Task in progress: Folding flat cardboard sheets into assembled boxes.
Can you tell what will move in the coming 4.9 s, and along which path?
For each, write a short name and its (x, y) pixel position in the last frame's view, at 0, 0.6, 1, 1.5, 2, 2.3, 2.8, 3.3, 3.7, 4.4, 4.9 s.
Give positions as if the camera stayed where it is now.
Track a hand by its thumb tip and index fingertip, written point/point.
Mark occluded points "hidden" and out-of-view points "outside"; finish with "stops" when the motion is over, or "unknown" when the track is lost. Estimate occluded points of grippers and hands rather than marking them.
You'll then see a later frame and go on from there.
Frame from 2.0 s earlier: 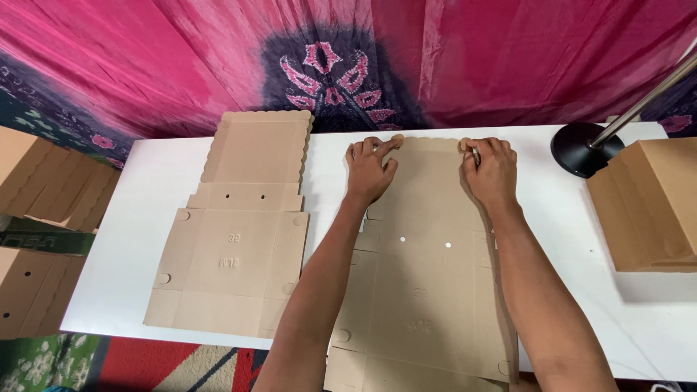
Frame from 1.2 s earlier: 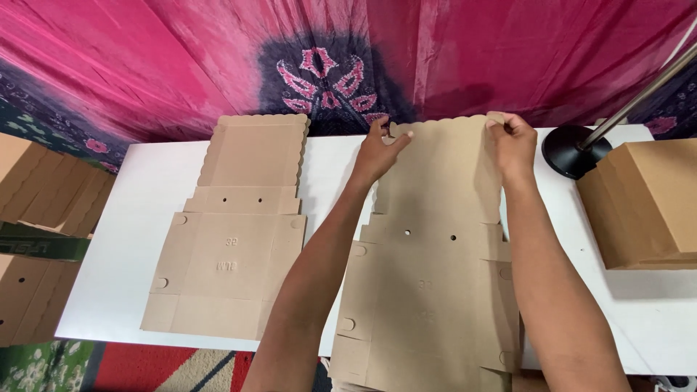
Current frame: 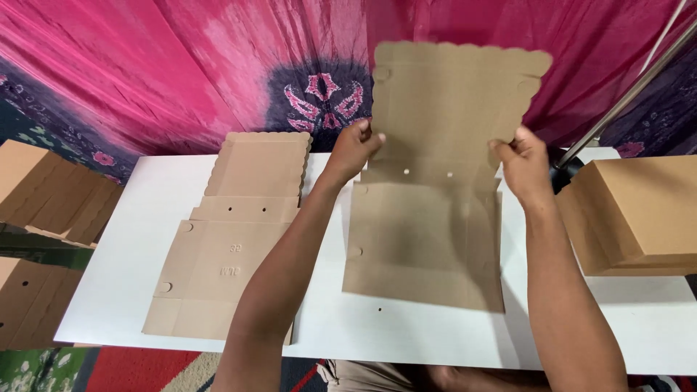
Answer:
brown cardboard box blank with scalloped lid: (428, 185) (423, 228) (414, 252) (408, 250) (404, 240) (418, 223) (419, 220) (423, 230) (422, 237) (421, 241) (418, 246)
left hand: (385, 138)/(385, 129) (360, 268)/(366, 260) (346, 287)/(336, 256) (375, 275)/(357, 252) (364, 240)/(356, 237) (374, 213)/(376, 205) (378, 216)/(364, 200) (372, 227)/(347, 200) (381, 237)/(367, 217) stops
right hand: (492, 146)/(491, 130) (501, 289)/(500, 260) (496, 307)/(483, 277) (464, 261)/(461, 257) (443, 250)/(442, 240) (474, 221)/(473, 228) (464, 221)/(471, 210) (467, 236)/(491, 212) (460, 244)/(476, 217) (455, 242)/(459, 226) (445, 246)/(457, 231)

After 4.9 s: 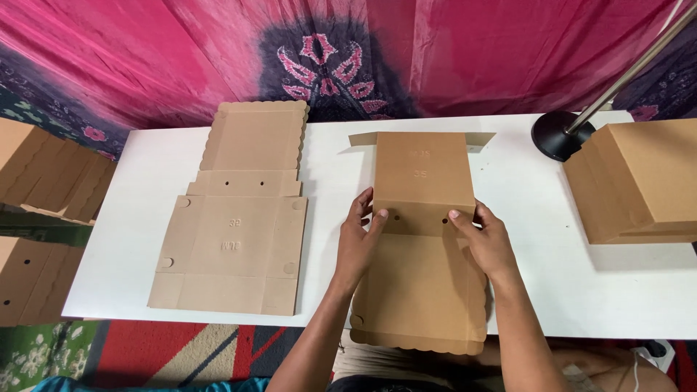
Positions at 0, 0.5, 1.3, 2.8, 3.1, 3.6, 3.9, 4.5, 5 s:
brown cardboard box blank with scalloped lid: (421, 216) (420, 223) (414, 223) (422, 237) (436, 153) (428, 141) (413, 197) stops
left hand: (387, 209)/(373, 189) (384, 213)/(376, 191) (355, 164)/(339, 150) (379, 154)/(382, 147) (387, 70)/(377, 49) (339, 209)/(361, 195) (357, 266)/(361, 244) (391, 278)/(379, 242) (398, 281)/(379, 245)
right hand: (450, 214)/(462, 199) (447, 217)/(461, 199) (468, 184)/(496, 163) (457, 162)/(459, 156) (515, 83)/(523, 46) (528, 227)/(523, 202) (493, 262)/(479, 244) (445, 279)/(456, 244) (432, 282)/(449, 246)

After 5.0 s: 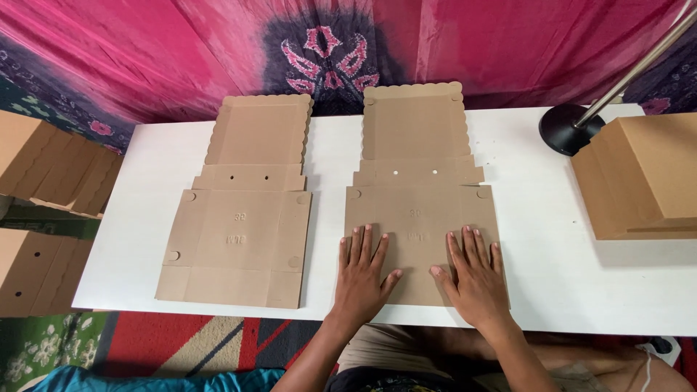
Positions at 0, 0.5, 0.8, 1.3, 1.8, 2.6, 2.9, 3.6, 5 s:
left hand: (401, 269)/(382, 234) (399, 269)/(382, 233) (398, 268)/(385, 236) (396, 270)/(386, 238) (391, 265)/(386, 245) (380, 261)/(368, 230) (370, 253)/(351, 226) (407, 265)/(396, 234) (372, 262)/(355, 236)
right hand: (435, 271)/(453, 235) (434, 270)/(452, 235) (432, 267)/(448, 236) (435, 269)/(451, 237) (442, 262)/(455, 239) (483, 249)/(495, 225) (476, 249)/(495, 229) (440, 258)/(451, 236) (495, 256)/(505, 236)

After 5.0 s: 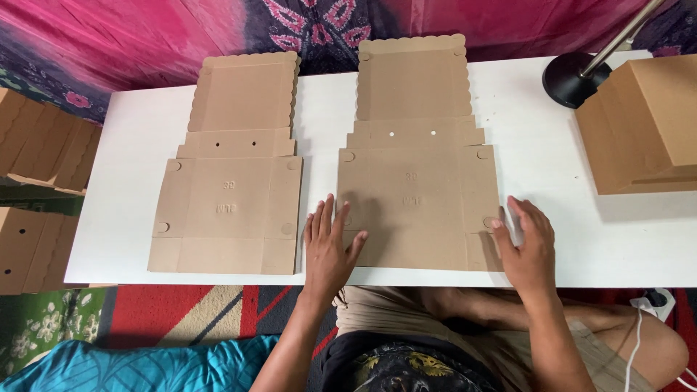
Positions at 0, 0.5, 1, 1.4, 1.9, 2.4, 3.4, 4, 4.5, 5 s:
brown cardboard box blank with scalloped lid: (414, 151) (413, 152) (416, 151) (418, 161) (413, 169) stops
left hand: (368, 231)/(350, 206) (366, 274)/(342, 243) (363, 275)/(335, 244) (370, 291)/(356, 259) (345, 290)/(357, 278) (344, 286)/(352, 276) (327, 279)/(341, 254) (340, 273)/(349, 243) stops
right hand: (495, 221)/(506, 200) (479, 276)/(500, 248) (476, 278)/(505, 249) (475, 291)/(503, 261) (486, 300)/(486, 276) (500, 300)/(492, 288) (505, 285)/(506, 284) (505, 258)/(521, 236) (513, 254)/(522, 233) (512, 249)/(511, 247)

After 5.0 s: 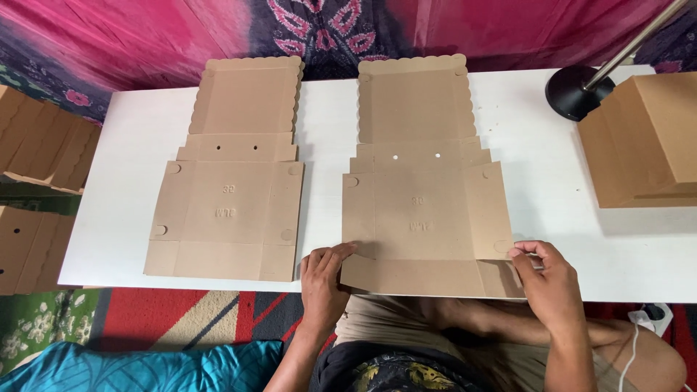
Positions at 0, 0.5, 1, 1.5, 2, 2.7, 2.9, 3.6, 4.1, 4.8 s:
brown cardboard box blank with scalloped lid: (418, 173) (417, 170) (421, 172) (420, 172) (418, 163) (418, 160) (420, 158) (425, 148) stops
left hand: (345, 274)/(354, 247) (337, 279)/(351, 242) (339, 278)/(351, 240) (344, 279)/(353, 242) (359, 290)/(366, 254) (378, 258)/(348, 241) (378, 256)/(358, 226) (394, 255)/(367, 231) (369, 234)/(356, 211) (411, 259)/(379, 213)
right hand: (515, 256)/(513, 254) (516, 254)/(522, 238) (513, 269)/(516, 241) (512, 246)/(511, 234) (514, 231)/(518, 216) (498, 266)/(504, 240) (488, 271)/(500, 240) (474, 257)/(509, 212) (487, 241)/(509, 217) (488, 246)/(513, 211)

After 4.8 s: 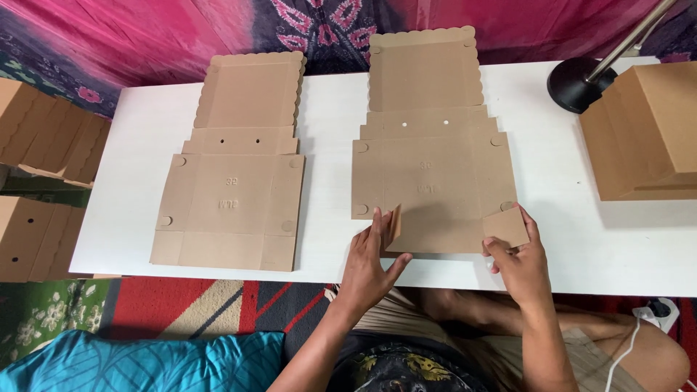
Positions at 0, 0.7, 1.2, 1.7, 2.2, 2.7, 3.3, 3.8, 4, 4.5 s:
left hand: (410, 253)/(379, 207) (385, 233)/(375, 217) (392, 229)/(382, 213) (382, 219)/(360, 223) (394, 226)/(377, 202) (378, 232)/(375, 200) (376, 209)/(369, 190) (371, 192)/(370, 180) (372, 188)/(364, 173) (372, 212)/(374, 196)
right hand: (488, 242)/(514, 208) (471, 249)/(494, 228) (485, 229)/(494, 220) (492, 221)/(498, 215) (483, 214)/(491, 209) (478, 232)/(494, 202) (488, 235)/(494, 209) (478, 226)/(496, 197) (481, 213)/(494, 192) (479, 227)/(491, 213)

